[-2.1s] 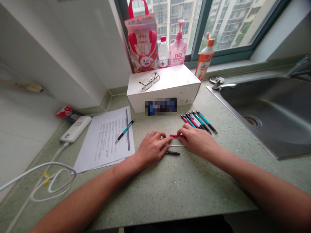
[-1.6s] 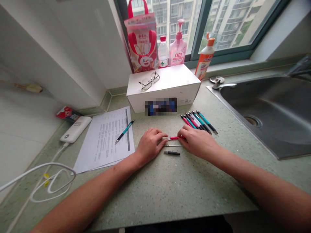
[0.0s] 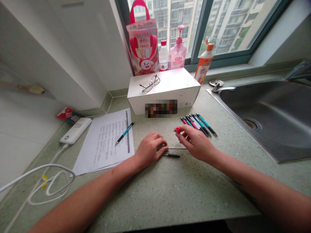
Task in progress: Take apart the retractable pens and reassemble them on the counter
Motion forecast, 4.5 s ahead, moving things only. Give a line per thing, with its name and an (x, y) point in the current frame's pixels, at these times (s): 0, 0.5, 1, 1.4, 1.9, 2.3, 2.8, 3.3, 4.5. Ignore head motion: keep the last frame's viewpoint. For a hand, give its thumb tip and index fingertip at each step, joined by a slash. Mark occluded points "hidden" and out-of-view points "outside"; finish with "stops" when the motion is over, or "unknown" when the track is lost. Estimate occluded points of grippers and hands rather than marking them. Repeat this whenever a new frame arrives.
red pen barrel: (178, 130) (180, 125) (178, 128) (179, 128) (180, 128) hidden hidden hidden (172, 141)
black grip section of red pen: (172, 155) (172, 155) (172, 155) (172, 155) (173, 155) (157, 132) (157, 131) (160, 134) (164, 139)
thin white ink refill: (174, 148) (169, 131) (165, 130) (166, 137) (174, 122) (170, 128) (168, 131) hidden hidden
left hand: (168, 148)/(166, 146) (156, 136)/(156, 136) (153, 134)/(155, 134) (160, 140)/(161, 137) (171, 156)/(170, 151) (154, 135)/(153, 132) (154, 134)/(153, 131) (156, 136)/(157, 134) (163, 142)/(161, 135)
right hand: (177, 134)/(175, 134) (182, 128)/(178, 126) (180, 130)/(176, 128) (179, 140)/(167, 135) (182, 132)/(174, 121) (181, 132)/(173, 128) (183, 135)/(172, 130) (184, 137)/(171, 132) (176, 141)/(167, 137)

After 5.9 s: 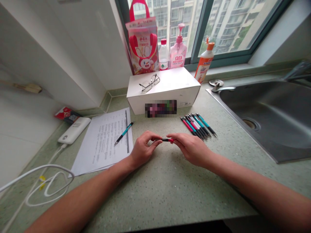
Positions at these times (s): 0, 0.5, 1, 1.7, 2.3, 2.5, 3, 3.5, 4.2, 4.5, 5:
red pen barrel: (172, 141) (172, 142) (174, 133) (174, 134) (180, 124) (181, 127) (184, 125) stops
black grip section of red pen: (165, 140) (165, 142) (165, 141) (166, 144) hidden hidden hidden hidden (191, 131) stops
teal pen barrel: (127, 129) (127, 129) (127, 129) (127, 129) (127, 129) (127, 129) (129, 128) (132, 127) (169, 142) (170, 142) (171, 139)
black grip section of teal pen: (119, 139) (119, 139) (119, 139) (119, 139) (119, 139) (119, 139) hidden hidden (159, 143) (159, 143) (160, 141)
left hand: (161, 141)/(160, 140) (161, 142)/(162, 142) (161, 145)/(162, 146) (162, 149)/(164, 151) (165, 149)/(169, 143) (163, 148)/(168, 143) (135, 128)/(131, 129) (123, 134)/(124, 135) (164, 146)/(162, 143) (163, 145)/(162, 144) (162, 143)/(161, 140)
right hand: (174, 142)/(167, 137) (174, 142)/(167, 139) (178, 129)/(179, 127) (176, 132)/(174, 118) (183, 130)/(180, 123) (185, 130)/(182, 124) (188, 127)/(186, 126) (185, 128)/(183, 125) (171, 144)/(169, 143) (172, 143)/(171, 141) (173, 141)/(172, 140)

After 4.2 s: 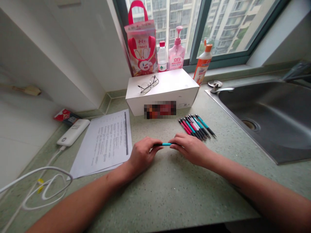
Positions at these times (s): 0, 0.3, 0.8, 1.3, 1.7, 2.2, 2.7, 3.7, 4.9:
teal pen barrel: (168, 144) (169, 144) (170, 141) (169, 142) (169, 142) (169, 141) (170, 140) (173, 133) (168, 140)
black grip section of teal pen: (158, 145) (158, 145) (159, 143) (158, 143) (160, 143) (158, 143) (155, 141) (152, 137) (152, 138)
left hand: (163, 147)/(161, 145) (163, 146)/(161, 145) (162, 145)/(160, 141) (161, 144)/(160, 146) (162, 145)/(160, 146) (162, 146)/(162, 142) (158, 143)/(160, 140) (154, 140)/(156, 138) (154, 139)/(156, 139)
right hand: (171, 146)/(169, 145) (171, 144)/(170, 143) (172, 143)/(171, 142) (172, 144)/(171, 143) (172, 144)/(170, 143) (172, 143)/(171, 142) (172, 143)/(169, 140) (180, 133)/(173, 133) (171, 139)/(167, 138)

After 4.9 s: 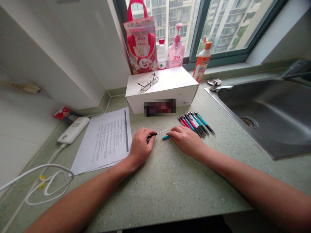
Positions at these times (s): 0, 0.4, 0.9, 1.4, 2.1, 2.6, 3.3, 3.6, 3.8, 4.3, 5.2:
black grip section of teal pen: (152, 135) (154, 136) (154, 137) hidden hidden hidden (162, 145) (166, 140) stops
thin white ink refill: (162, 132) (166, 133) (168, 133) (169, 134) (169, 136) (169, 147) stops
left hand: (154, 136)/(156, 136) (156, 138)/(158, 136) (155, 138)/(157, 136) (157, 138)/(159, 137) (158, 139)/(158, 140) (161, 144)/(161, 145) (165, 149)/(167, 144) (160, 142)/(162, 140) (159, 141)/(160, 139) (159, 141)/(159, 140) (161, 142)/(161, 142)
right hand: (171, 137)/(167, 136) (175, 132)/(172, 129) (177, 131)/(175, 133) (176, 133)/(175, 136) (179, 132)/(178, 135) (179, 143)/(179, 147) (169, 145)/(169, 144) (172, 139)/(173, 143) (171, 139)/(174, 143) (171, 139)/(173, 142) (168, 143)/(170, 144)

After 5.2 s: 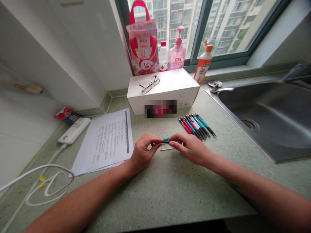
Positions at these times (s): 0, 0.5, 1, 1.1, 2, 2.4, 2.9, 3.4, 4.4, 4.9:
black grip section of teal pen: (166, 142) (169, 143) (170, 143) (170, 148) (170, 144) stops
right hand: (169, 144)/(171, 145) (169, 147)/(169, 143) (171, 146)/(170, 144) (171, 150)/(169, 149) (171, 146)/(172, 144) (170, 145)/(172, 144) (169, 149)/(168, 143) (169, 149)/(168, 142) (170, 146)/(167, 146) (169, 149)/(167, 143)

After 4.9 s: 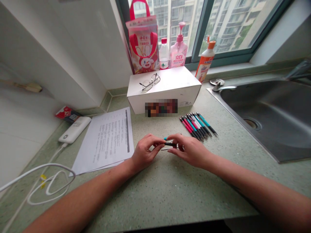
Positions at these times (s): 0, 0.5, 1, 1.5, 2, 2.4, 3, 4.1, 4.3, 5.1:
teal pen barrel: (167, 138) (167, 138) (167, 138) (167, 138) (167, 138) (171, 138) (175, 139) stops
black grip section of teal pen: (170, 144) (170, 144) (173, 152) stops
thin white ink refill: (165, 150) (165, 150) (168, 147) (170, 144) (170, 145) (173, 149) stops
left hand: (163, 145)/(165, 144) (164, 145)/(165, 144) (169, 154)/(169, 153) (163, 143)/(162, 144) (164, 144)/(163, 145) (166, 145)/(169, 140) (165, 143)/(165, 143) (163, 141)/(162, 143) (162, 141)/(161, 142) (163, 140)/(162, 141)
right hand: (169, 149)/(168, 142) (170, 147)/(170, 145) (174, 147)/(174, 148) (178, 143)/(179, 145) (176, 143)/(177, 145) (173, 140)/(173, 140) (177, 137)/(177, 138) (176, 139)/(176, 140) stops

